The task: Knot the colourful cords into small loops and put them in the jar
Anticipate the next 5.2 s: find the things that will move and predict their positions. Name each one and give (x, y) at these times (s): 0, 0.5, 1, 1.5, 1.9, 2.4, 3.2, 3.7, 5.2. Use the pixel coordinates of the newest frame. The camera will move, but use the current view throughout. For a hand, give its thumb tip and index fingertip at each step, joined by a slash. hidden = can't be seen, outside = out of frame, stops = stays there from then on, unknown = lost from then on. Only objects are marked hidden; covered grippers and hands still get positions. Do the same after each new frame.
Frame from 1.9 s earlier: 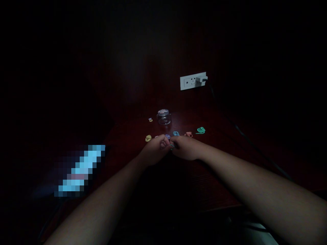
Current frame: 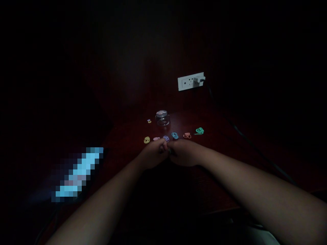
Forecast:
left hand: (167, 153)/(166, 152) (167, 154)/(166, 153) (169, 156)/(168, 155) (168, 156)/(167, 155) (168, 152)/(167, 152) (170, 146)/(167, 145) (170, 145)/(167, 145) (170, 145)/(168, 146) (170, 154)/(169, 154)
right hand: (173, 157)/(167, 154) (173, 157)/(168, 154) (172, 161)/(167, 153) (172, 161)/(170, 157) (172, 154)/(167, 154) (171, 149)/(173, 149) (172, 150)/(173, 149) (170, 148)/(173, 149) (175, 156)/(168, 156)

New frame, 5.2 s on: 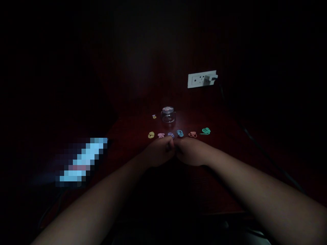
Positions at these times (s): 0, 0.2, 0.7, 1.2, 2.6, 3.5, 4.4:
left hand: (174, 151)/(173, 151) (175, 151)/(172, 152) (175, 149)/(172, 150) (176, 149)/(172, 151) (176, 145)/(174, 147) (168, 141)/(168, 142) (172, 147)/(173, 146)
right hand: (179, 153)/(172, 152) (179, 155)/(172, 153) (178, 155)/(171, 154) (178, 154)/(172, 154) (175, 149)/(171, 148) (177, 154)/(176, 151) (174, 146)/(178, 149)

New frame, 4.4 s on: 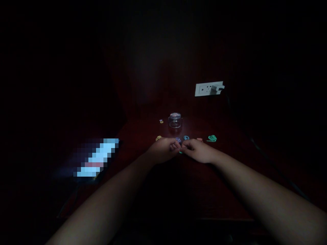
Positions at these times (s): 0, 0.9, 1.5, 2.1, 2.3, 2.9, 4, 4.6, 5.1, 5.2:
left hand: (180, 151)/(180, 151) (180, 155)/(180, 154) (180, 150)/(180, 150) (183, 154)/(179, 154) (182, 152)/(180, 156) (182, 156)/(179, 161) (182, 158)/(180, 162) stops
right hand: (182, 151)/(186, 154) (182, 150)/(185, 154) (180, 152)/(184, 153) (181, 150)/(183, 155) (181, 151)/(183, 157) (183, 153)/(184, 158) (184, 153)/(185, 158) (186, 156)/(185, 158) (187, 158)/(188, 160) (187, 158)/(189, 160)

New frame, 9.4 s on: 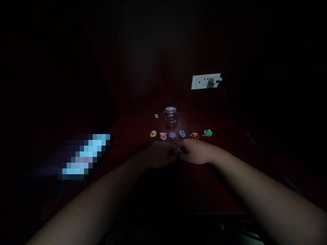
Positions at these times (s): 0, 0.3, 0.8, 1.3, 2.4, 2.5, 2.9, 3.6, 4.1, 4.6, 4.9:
green cord: (179, 151) (179, 152) (179, 152) hidden (174, 141) (174, 141) (173, 140) (175, 139) (175, 139) (176, 140) (176, 141)
left hand: (178, 156)/(174, 160) (178, 156)/(174, 160) (177, 157)/(174, 160) (177, 161)/(178, 160) (172, 143)/(171, 144) (171, 142)/(171, 143) (170, 142)/(170, 143) (172, 142)/(172, 144) stops
right hand: (181, 155)/(179, 158) (181, 155)/(180, 158) (181, 155)/(179, 158) (182, 159)/(180, 157) (175, 143)/(176, 144) (174, 143)/(176, 144) (174, 145)/(177, 145) (176, 140)/(181, 143) (175, 141)/(176, 142) (174, 144)/(179, 147) (174, 146)/(180, 148)

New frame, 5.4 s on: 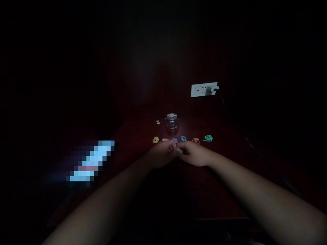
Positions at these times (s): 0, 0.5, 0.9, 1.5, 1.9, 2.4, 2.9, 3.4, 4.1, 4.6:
green cord: (179, 151) (177, 148) (176, 145) (175, 144) (175, 143) (176, 145) (176, 145) hidden hidden (177, 142)
left hand: (177, 153)/(176, 154) (177, 159)/(175, 160) (174, 149)/(171, 148) (173, 147)/(176, 144) (174, 147)/(177, 144) (174, 148)/(176, 147) (174, 149)/(176, 148) (177, 152)/(178, 152) (178, 150)/(180, 151) (176, 143)/(176, 145)
right hand: (178, 155)/(178, 157) (181, 164)/(178, 164) (179, 149)/(180, 151) (178, 146)/(179, 148) (177, 148)/(179, 149) (177, 148)/(180, 150) (177, 147)/(179, 149) (177, 148)/(182, 151) (179, 147)/(181, 148) (179, 147)/(180, 147)

